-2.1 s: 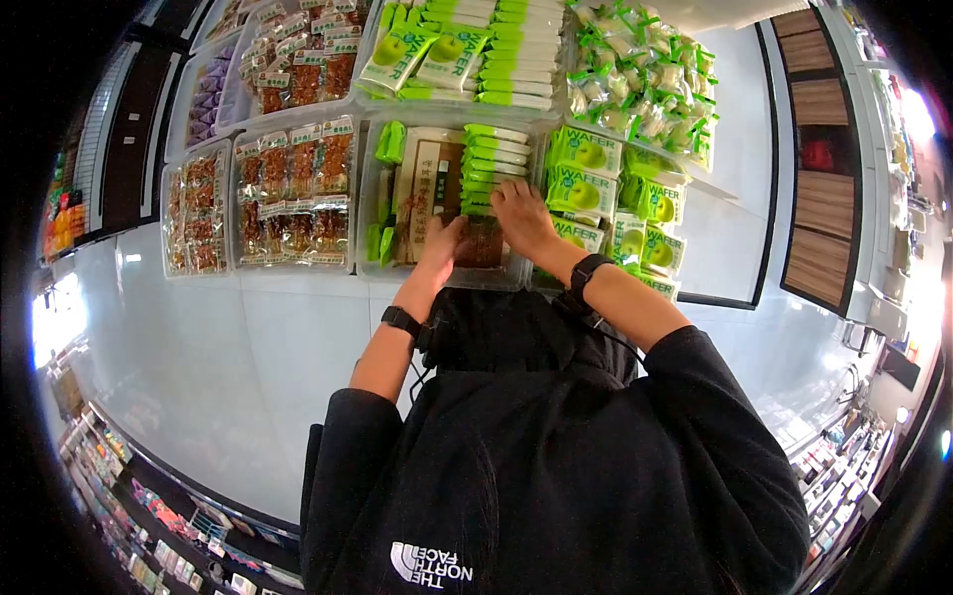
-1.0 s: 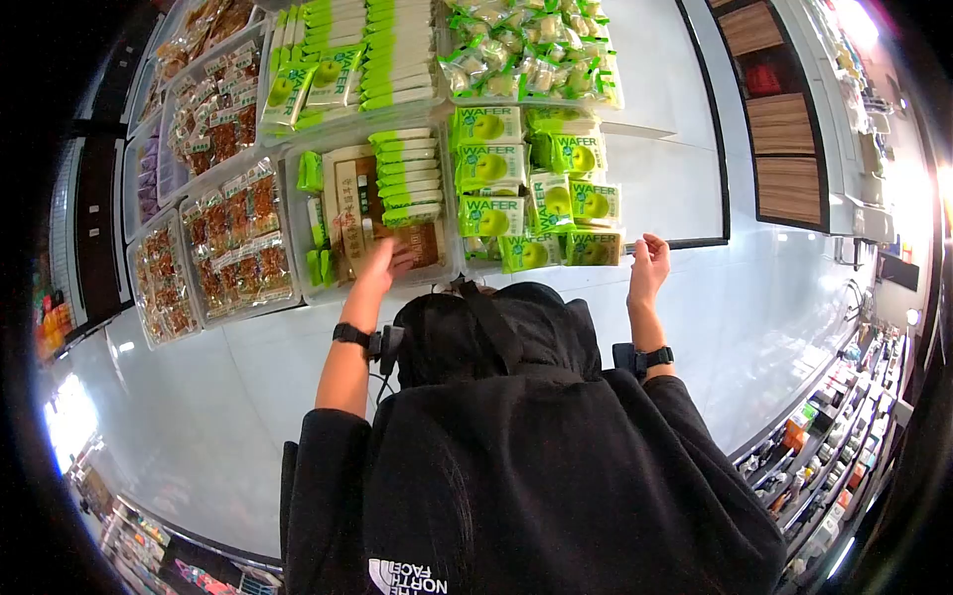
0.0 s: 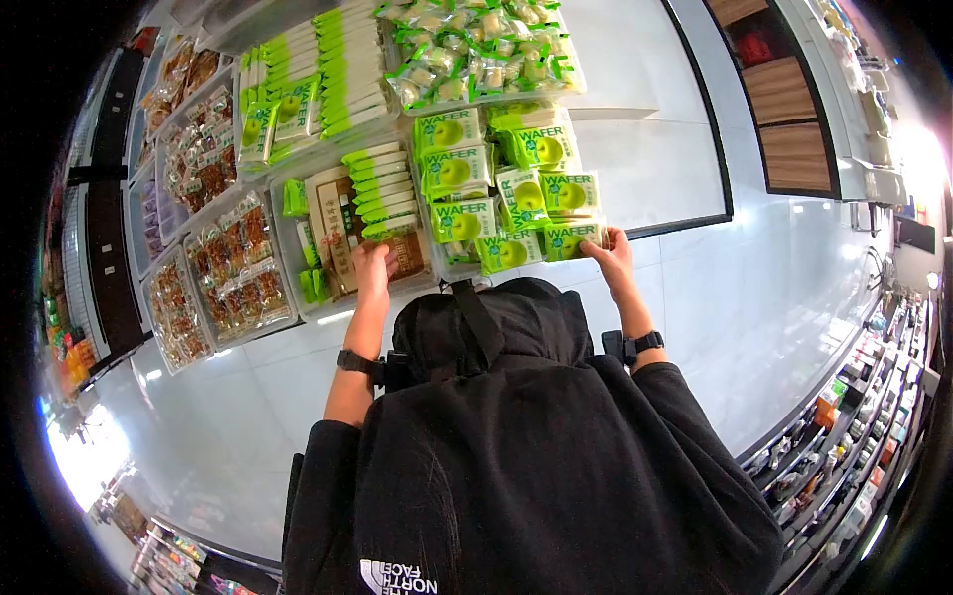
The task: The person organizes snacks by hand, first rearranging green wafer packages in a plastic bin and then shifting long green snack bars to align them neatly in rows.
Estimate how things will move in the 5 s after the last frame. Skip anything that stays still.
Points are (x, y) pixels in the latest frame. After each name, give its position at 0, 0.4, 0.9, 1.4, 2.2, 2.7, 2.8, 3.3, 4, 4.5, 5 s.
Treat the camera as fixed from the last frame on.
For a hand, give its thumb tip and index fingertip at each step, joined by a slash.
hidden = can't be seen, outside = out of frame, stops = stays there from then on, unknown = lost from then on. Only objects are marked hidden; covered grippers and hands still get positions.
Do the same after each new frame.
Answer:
small stack of green wafer packs: (572, 239) (575, 240) (585, 242) (600, 256) (373, 266) (379, 244) (383, 246) (393, 240) (384, 241) stops
left hand: (383, 241)/(376, 237) (546, 243)/(548, 222) (565, 251)/(573, 214) (580, 256)/(588, 216) (367, 278)/(356, 252) (377, 259)/(356, 233) (372, 259)/(346, 233) (382, 266)/(364, 239) (381, 266)/(353, 228) (437, 237)/(439, 215) (493, 246)/(499, 223)
right hand: (584, 238)/(596, 226) (585, 239)/(595, 225) (586, 250)/(599, 233) (610, 262)/(619, 244) (396, 258)/(386, 241) (411, 241)/(402, 226) (413, 241)/(406, 227) (393, 266)/(401, 257) (423, 248)/(422, 234) (525, 221)/(555, 203) (516, 216)/(552, 200)

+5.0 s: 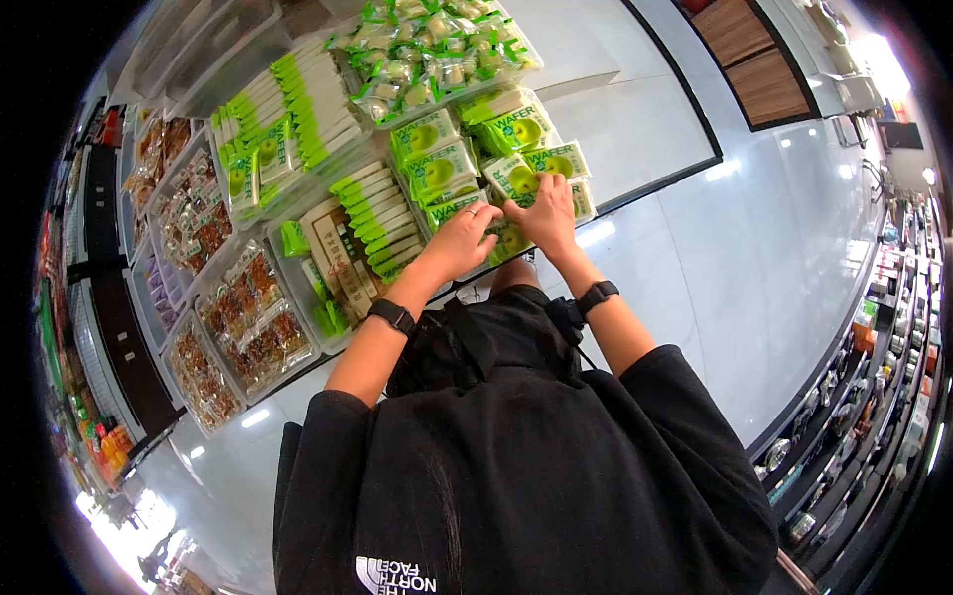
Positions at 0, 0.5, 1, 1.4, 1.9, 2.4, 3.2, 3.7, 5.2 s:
green apple wafer pack: (512, 180) (492, 232) (383, 257) (397, 279) (400, 275) (404, 267) (408, 263) (405, 260) (402, 268)
left hand: (498, 231)/(499, 208) (491, 254)/(478, 221) (375, 283)/(368, 257) (386, 291)/(379, 274) (397, 295)/(370, 278) (403, 284)/(369, 261) (398, 273)/(368, 249) (397, 273)/(365, 249) (373, 268)/(336, 246)
right hand: (513, 199)/(545, 177) (496, 243)/(501, 241) (400, 245)/(385, 212) (419, 271)/(410, 263) (422, 262)/(415, 254) (407, 289)/(416, 285) (410, 282)/(406, 278) (408, 267)/(400, 266) (453, 159)/(475, 160)

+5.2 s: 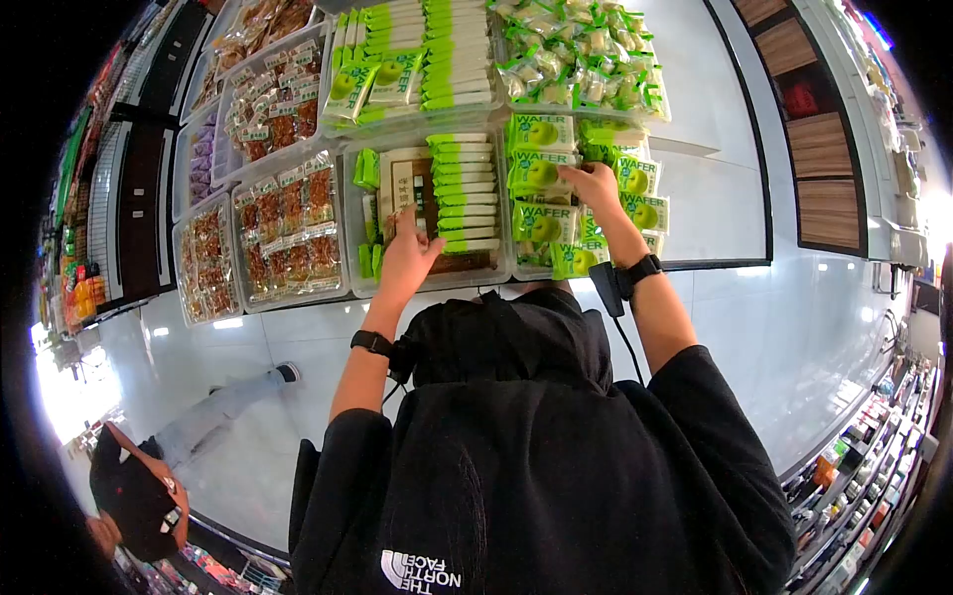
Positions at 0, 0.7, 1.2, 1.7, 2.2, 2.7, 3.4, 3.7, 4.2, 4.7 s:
small stack of green wafer packs: (541, 176) (542, 176) (476, 221) (458, 259) (466, 263) (465, 265) (461, 265) (459, 267) (470, 264) (467, 264)
left hand: (443, 235)/(414, 199) (532, 170)/(504, 164) (456, 223)/(447, 192) (445, 275)/(442, 246) (451, 268)/(438, 255) (455, 265)/(433, 254) (450, 271)/(436, 256) (444, 264)/(434, 257) (450, 264)/(437, 256) (449, 282)/(433, 262)
right hand: (556, 167)/(572, 176) (563, 164)/(569, 179) (494, 235)/(507, 208) (486, 264)/(475, 241) (500, 262)/(492, 250) (494, 264)/(492, 255) (488, 265)/(487, 258) (485, 263)/(482, 250) (503, 268)/(502, 263) (500, 268)/(503, 264)

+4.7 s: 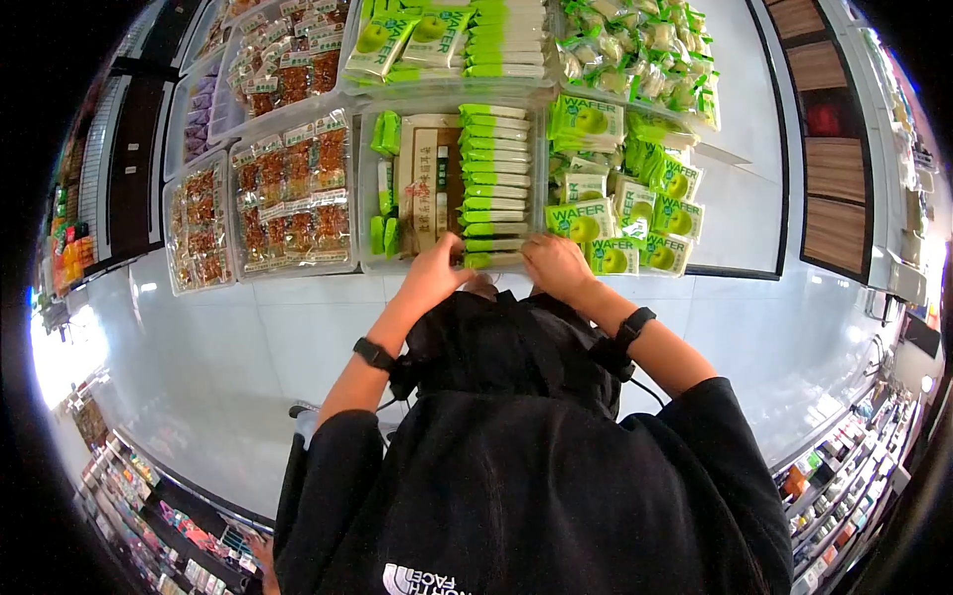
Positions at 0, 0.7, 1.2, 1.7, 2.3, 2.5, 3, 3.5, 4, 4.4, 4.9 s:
green apple wafer pack: (581, 222) (581, 222) (581, 222) (581, 222) (569, 228) (563, 233) (565, 235) (575, 232) (494, 250) (470, 265) (465, 261)
left hand: (471, 268)/(455, 244) (461, 266)/(452, 253) (466, 257)/(451, 250) (476, 249)/(448, 242) (474, 260)/(453, 228) (472, 259)/(455, 219) (470, 260)/(447, 212) (471, 259)/(470, 218) (468, 252)/(466, 204) (439, 252)/(440, 227) (470, 276)/(446, 255)
right hand: (528, 258)/(530, 253) (530, 271)/(533, 274) (519, 273)/(523, 268) (518, 267)/(512, 247) (594, 227)/(592, 196) (593, 232)/(582, 200) (589, 232)/(584, 206) (589, 242)/(597, 224) (507, 262)/(510, 237) (495, 263)/(487, 255) (480, 265)/(477, 255)

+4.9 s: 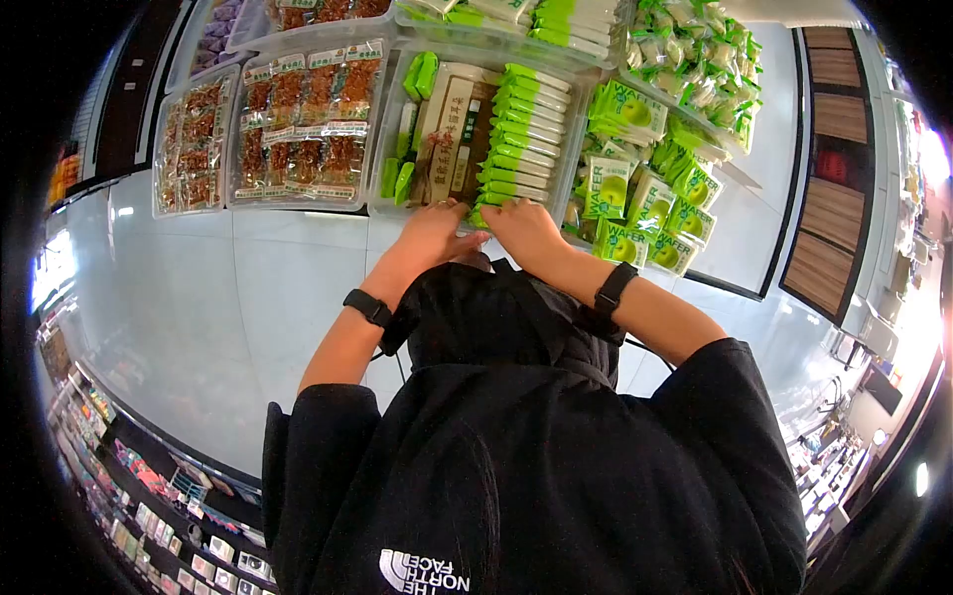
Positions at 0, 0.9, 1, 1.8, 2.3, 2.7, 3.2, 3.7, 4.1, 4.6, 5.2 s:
green apple wafer pack: (479, 219) (504, 227) stops
left hand: (487, 235)/(462, 209) (495, 220)/(469, 202) (495, 220)/(471, 202) (492, 218)/(465, 208) (502, 224)/(475, 211) (499, 219)/(470, 212) (486, 218)/(467, 199) (484, 221)/(468, 196) (492, 208)/(466, 200) (498, 217)/(476, 204) (499, 202)/(466, 203)
right hand: (499, 226)/(498, 215) (531, 224)/(537, 218) (532, 223)/(536, 217) (534, 219)/(540, 215) (537, 226)/(546, 221) (544, 217)/(544, 219) (539, 221)/(542, 220) (533, 226)/(541, 230) (529, 219)/(541, 224) (534, 224)/(549, 222) (533, 223)/(548, 217)

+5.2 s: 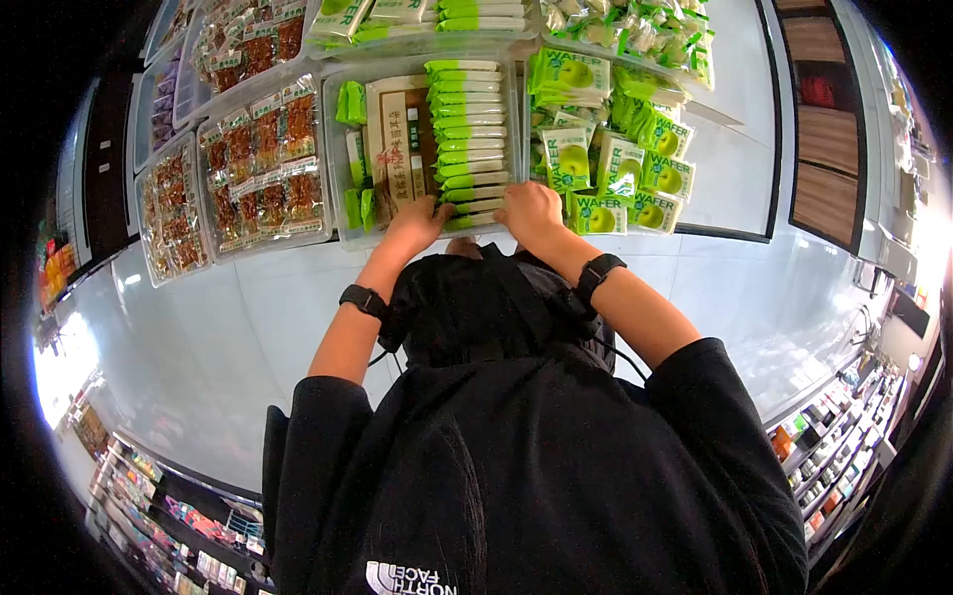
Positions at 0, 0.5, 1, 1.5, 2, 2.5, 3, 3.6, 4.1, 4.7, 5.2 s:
green apple wafer pack: (472, 222) (474, 220) (491, 207) (485, 218) (480, 225) (472, 221) stops
green apple wafer pack: hidden hidden hidden hidden hidden (570, 124) (570, 124) (570, 124) (570, 124) (552, 131) (406, 107)
left hand: (457, 202)/(429, 209) (464, 187)/(433, 205) (479, 195)/(497, 158) (478, 191)/(499, 157) (478, 184)/(493, 161) (434, 222)/(428, 214) (442, 224)/(432, 218) (437, 222)/(424, 220) (480, 170)/(477, 166) (495, 173)/(491, 150) (377, 113)/(368, 91)
right hand: (496, 214)/(512, 204) (498, 210)/(512, 203) (510, 208)/(516, 207) (514, 204)/(516, 207) (511, 205)/(513, 208) (500, 209)/(512, 200) (516, 206)/(512, 206) (505, 207)/(500, 204) (568, 164)/(590, 141) (529, 153)/(572, 100) (399, 105)/(411, 105)

